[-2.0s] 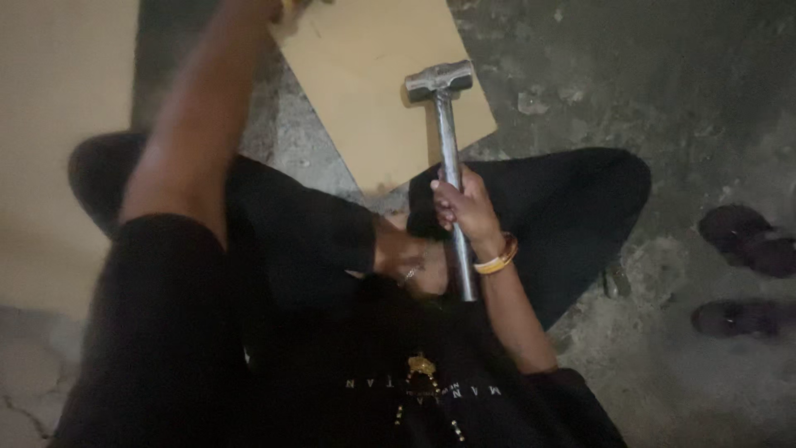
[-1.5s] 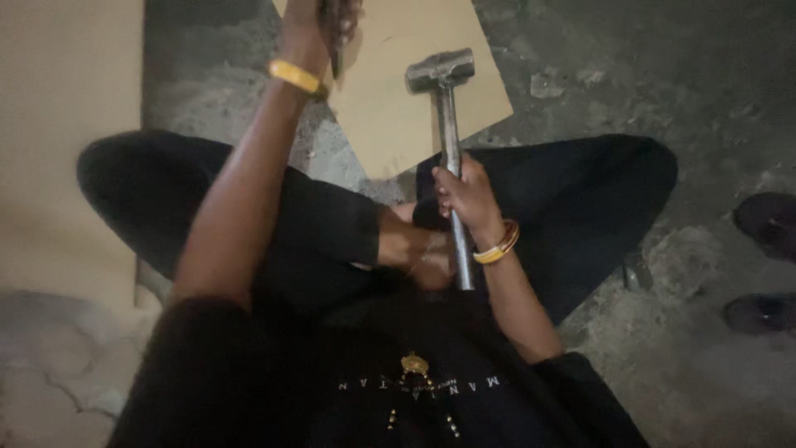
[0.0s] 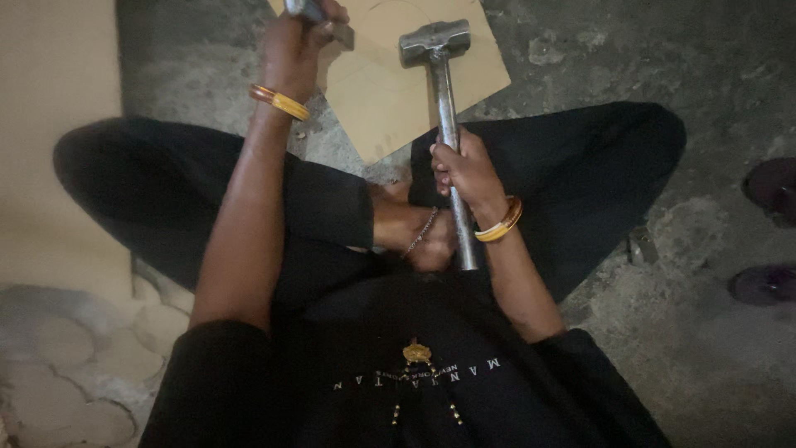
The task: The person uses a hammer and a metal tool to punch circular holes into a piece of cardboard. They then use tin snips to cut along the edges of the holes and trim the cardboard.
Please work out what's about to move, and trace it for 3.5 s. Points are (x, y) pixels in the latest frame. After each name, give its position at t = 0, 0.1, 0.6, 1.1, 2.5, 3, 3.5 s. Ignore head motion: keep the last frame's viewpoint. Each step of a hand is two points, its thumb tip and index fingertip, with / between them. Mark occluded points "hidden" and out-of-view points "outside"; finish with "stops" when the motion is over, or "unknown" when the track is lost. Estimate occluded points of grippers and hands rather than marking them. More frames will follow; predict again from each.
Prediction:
metal chisel: (321, 19) (321, 19) (327, 17) (363, 21) (357, 24) hidden hidden
left hand: (330, 26)/(333, 16) (331, 26)/(333, 17) (340, 28)/(343, 19) (364, 33)/(363, 15) (359, 17)/(362, 9) unknown
right hand: (431, 147)/(439, 147) (432, 148)/(439, 146) (434, 146)/(439, 148) (423, 127)/(431, 132) (444, 158)/(454, 155) (435, 159)/(446, 159) (433, 157)/(441, 150)

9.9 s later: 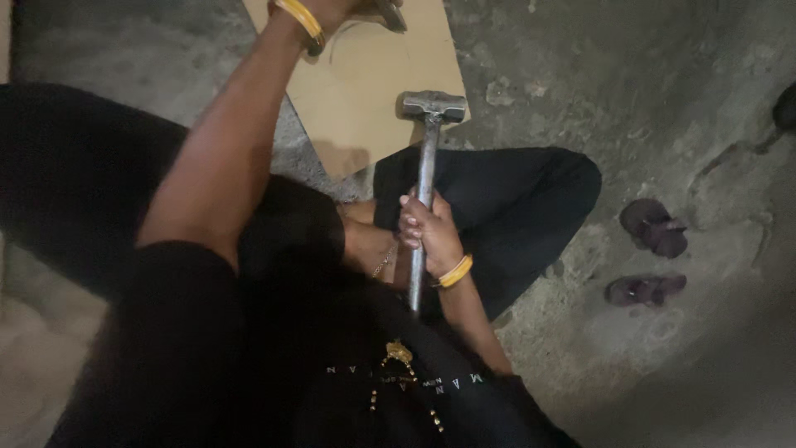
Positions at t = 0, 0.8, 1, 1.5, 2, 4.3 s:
steel sledge hammer: (425, 180) (462, 127) (470, 115) (431, 182) (435, 176) (489, 185)
metal chisel: (388, 12) (431, 26) (428, 27) (416, 32) (405, 36) hidden
left hand: (376, 10)/(379, 3) (406, 40)/(420, 26) (418, 30)/(419, 32) outside/(430, 11) (439, 29)/(424, 27) unknown
right hand: (406, 201)/(414, 200) (669, 139)/(709, 154) (456, 151)/(472, 140) (410, 201)/(419, 199) (413, 201)/(424, 196) (446, 239)/(457, 238)

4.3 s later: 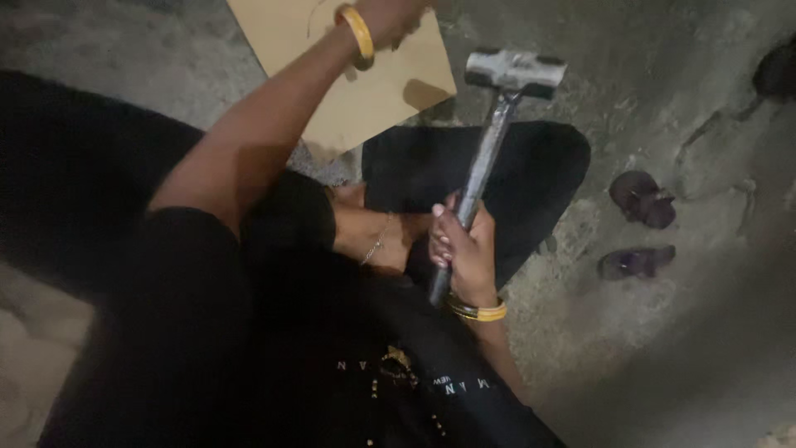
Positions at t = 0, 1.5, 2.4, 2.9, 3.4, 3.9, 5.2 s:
steel sledge hammer: (485, 156) (471, 180) (487, 167) (400, 185) (399, 179) (416, 126) (456, 137)
metal chisel: hidden (388, 46) (411, 55) (277, 32) (293, 38) (320, 29) (324, 34)
right hand: (443, 215)/(453, 213) (439, 220)/(448, 219) (446, 217)/(455, 211) (387, 219)/(391, 215) (385, 220)/(390, 217) (407, 163)/(409, 170) (443, 180)/(445, 188)

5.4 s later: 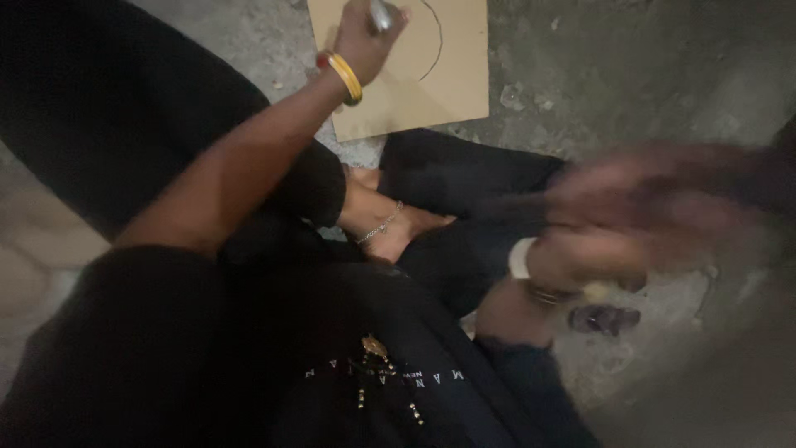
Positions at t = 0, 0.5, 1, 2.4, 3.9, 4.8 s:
steel sledge hammer: (478, 139) (455, 140) (468, 170) (468, 181) (758, 211) (480, 183)
metal chisel: (379, 20) (392, 33) (357, 43) (375, 52) (411, 66) (381, 59)
left hand: (413, 8)/(401, 21) (413, 14)/(400, 21) outside/(352, 1) outside/(383, 17) (437, 50)/(414, 73) (391, 11)/(384, 32)
right hand: (638, 187)/(628, 186) (429, 167)/(430, 184) (453, 200)/(444, 219) (451, 207)/(444, 224) (769, 320)/(769, 315) (459, 213)/(452, 231)

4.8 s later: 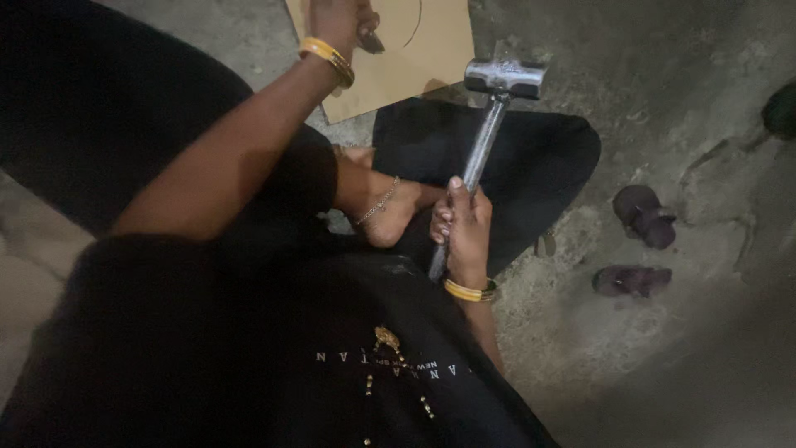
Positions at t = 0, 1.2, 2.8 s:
steel sledge hammer: (480, 147) (490, 148) (502, 153)
metal chisel: (366, 31) (378, 19) hidden
left hand: outside/(364, 2) outside unknown

